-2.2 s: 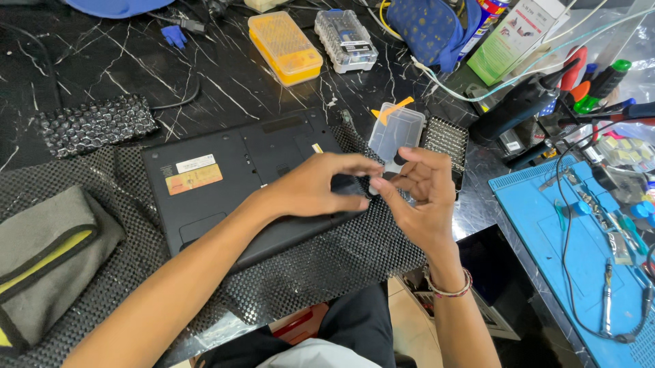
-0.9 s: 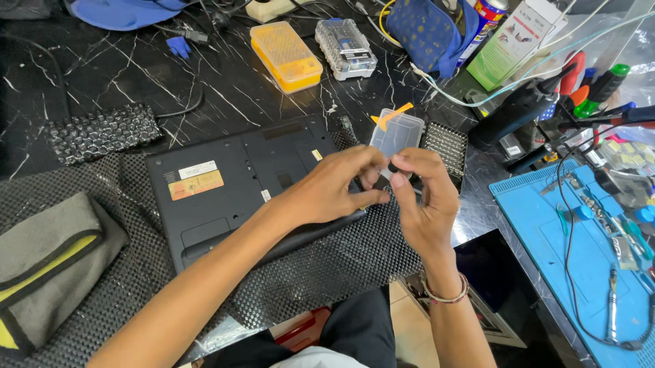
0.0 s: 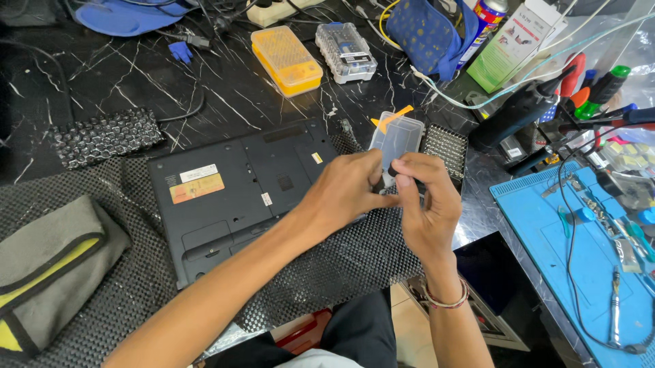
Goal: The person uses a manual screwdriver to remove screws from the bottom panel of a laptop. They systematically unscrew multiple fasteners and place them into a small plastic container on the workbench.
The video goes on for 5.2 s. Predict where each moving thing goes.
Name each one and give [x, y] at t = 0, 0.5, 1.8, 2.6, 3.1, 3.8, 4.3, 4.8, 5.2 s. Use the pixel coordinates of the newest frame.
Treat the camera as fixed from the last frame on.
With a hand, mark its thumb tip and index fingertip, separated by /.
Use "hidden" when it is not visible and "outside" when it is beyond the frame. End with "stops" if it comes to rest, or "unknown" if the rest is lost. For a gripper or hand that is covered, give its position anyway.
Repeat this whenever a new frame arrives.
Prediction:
black and grey precision screwdriver: [389, 177] [388, 177] [385, 175] [385, 177] [389, 174] [410, 161] [419, 164] [415, 166] [414, 164]
left hand: [400, 204]/[378, 183] [392, 205]/[377, 182] [376, 205]/[371, 195] [345, 198]/[365, 175] [347, 195]/[365, 176] [353, 211]/[364, 190] [355, 183]/[363, 184] [372, 187]/[376, 189] [372, 181]/[380, 187]
right hand: [403, 170]/[395, 162] [405, 169]/[397, 160] [367, 184]/[394, 163] [380, 183]/[401, 153] [386, 181]/[402, 146] [419, 162]/[453, 124] [429, 159]/[464, 142] [415, 159]/[449, 144] [411, 158]/[446, 141]

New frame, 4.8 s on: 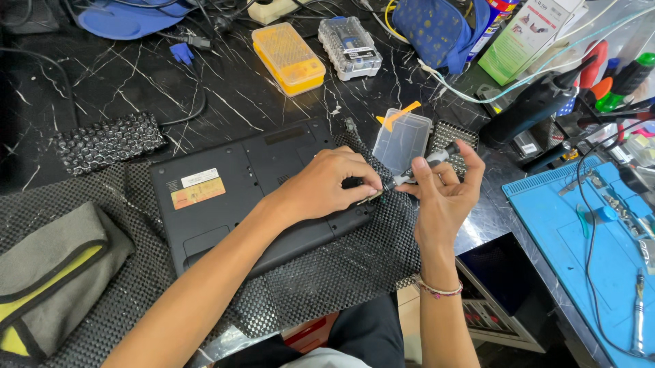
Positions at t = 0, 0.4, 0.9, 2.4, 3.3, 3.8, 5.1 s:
black and grey precision screwdriver: [422, 167] [420, 165] [402, 162] [357, 152] [352, 157] [358, 155] [368, 158]
left hand: [375, 190]/[380, 192] [375, 185]/[384, 190] [359, 170]/[368, 180] [304, 155]/[329, 169] [304, 160]/[330, 177] [305, 158]/[331, 175] [324, 190]/[332, 175]
right hand: [421, 159]/[457, 143] [417, 159]/[454, 140] [405, 155]/[438, 131] [364, 157]/[376, 120] [363, 158]/[381, 121] [371, 158]/[388, 125] [405, 128]/[360, 167]

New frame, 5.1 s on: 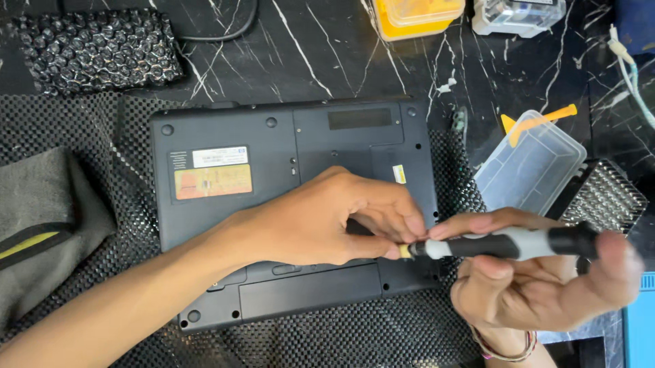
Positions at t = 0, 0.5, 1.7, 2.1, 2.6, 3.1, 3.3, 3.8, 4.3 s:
black and grey precision screwdriver: [496, 244] [446, 254] [439, 283] [425, 280] [438, 269] [429, 290] [436, 267] [424, 287] [419, 282]
left hand: [399, 254]/[421, 240] [376, 262]/[400, 262] [404, 301]/[418, 293] [397, 309]/[424, 285] [396, 301]/[439, 253] [410, 310]/[399, 278] [412, 288]/[377, 262] [402, 306]/[399, 290] [398, 306]/[402, 291]
right hand: [609, 236]/[469, 238] [477, 241]/[427, 235] [437, 297]/[492, 288] [431, 301]/[483, 264] [451, 310]/[509, 264] [440, 312]/[488, 271] [435, 313]/[486, 267] [419, 329]/[455, 291] [418, 314]/[452, 279]

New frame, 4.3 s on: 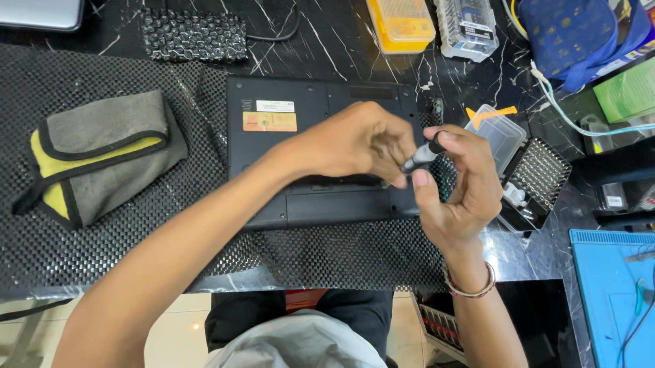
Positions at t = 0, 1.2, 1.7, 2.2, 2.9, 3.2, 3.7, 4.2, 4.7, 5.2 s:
black and grey precision screwdriver: [422, 155] [425, 152] [430, 148] [463, 135] [472, 132] [467, 137] [463, 142] [458, 147] stops
left hand: [406, 188]/[409, 172] [397, 186]/[411, 181] [419, 194]/[402, 158] [378, 166]/[396, 157] [387, 179]/[389, 173] [387, 162]/[392, 169] [400, 165]/[404, 171] [410, 173]/[410, 161] [411, 171]/[412, 161] [401, 178]/[398, 162]
right hand: [423, 167]/[442, 140] [408, 160]/[453, 133] [430, 157]/[463, 126] [472, 135]/[518, 101] [486, 132]/[534, 99] [480, 136]/[525, 101] [476, 139]/[517, 100] [473, 143]/[510, 103] [475, 144]/[511, 107] [470, 146]/[504, 106]

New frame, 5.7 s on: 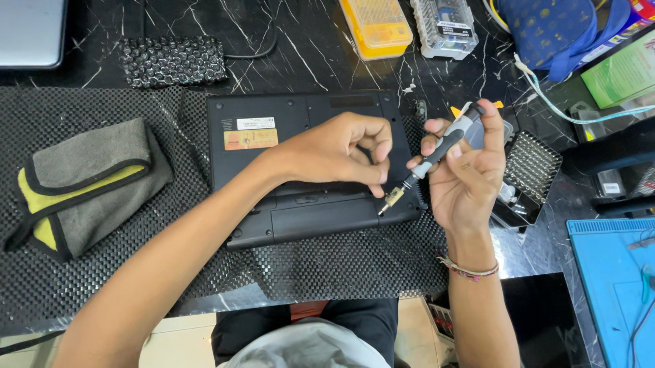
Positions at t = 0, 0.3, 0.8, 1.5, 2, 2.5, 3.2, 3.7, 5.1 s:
black and grey precision screwdriver: [437, 155] [438, 156] [440, 161] [444, 157] [440, 156] [416, 144] [299, 168] [259, 202] [259, 218]
left hand: [386, 181]/[372, 161] [389, 190]/[379, 167] [397, 175]/[378, 153] [397, 194]/[386, 169] [401, 182]/[395, 177] [375, 170]/[367, 180] [250, 148]/[294, 160] [232, 217]/[282, 173] [267, 246]/[269, 219]
right hand: [450, 148]/[481, 103] [454, 148]/[485, 104] [454, 151]/[478, 104] [459, 147]/[487, 102] [454, 148]/[481, 105] [433, 141]/[464, 98] [302, 173]/[330, 116] [268, 217]/[274, 185] [260, 238]/[266, 203]

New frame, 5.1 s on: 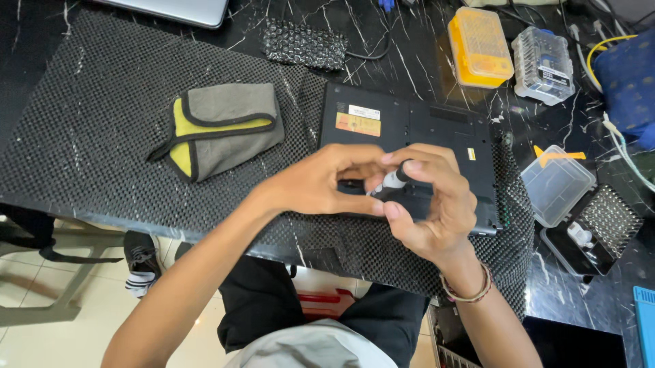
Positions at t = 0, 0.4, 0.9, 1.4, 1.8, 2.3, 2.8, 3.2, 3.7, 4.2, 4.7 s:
black and grey precision screwdriver: [389, 183] [389, 180] [390, 174] [392, 171] [387, 177] [392, 174] [386, 178] [394, 171] [390, 175] [422, 159] [443, 143]
left hand: [385, 210]/[390, 188] [399, 209]/[373, 181] [398, 206]/[382, 171] [403, 204]/[388, 166] [387, 217]/[387, 183] [378, 208]/[408, 194] [412, 223]/[385, 201] [395, 213]/[392, 178] [378, 213]/[395, 194] [391, 195]/[397, 170] [371, 196]/[369, 188]
right hand: [387, 200]/[409, 168] [385, 192]/[408, 158] [387, 191]/[408, 155] [389, 189]/[410, 150] [382, 194]/[401, 155] [378, 185]/[414, 151] [389, 192]/[407, 153] [388, 180]/[415, 146] [405, 175]/[414, 141] [428, 157]/[466, 121] [462, 129]/[503, 107]

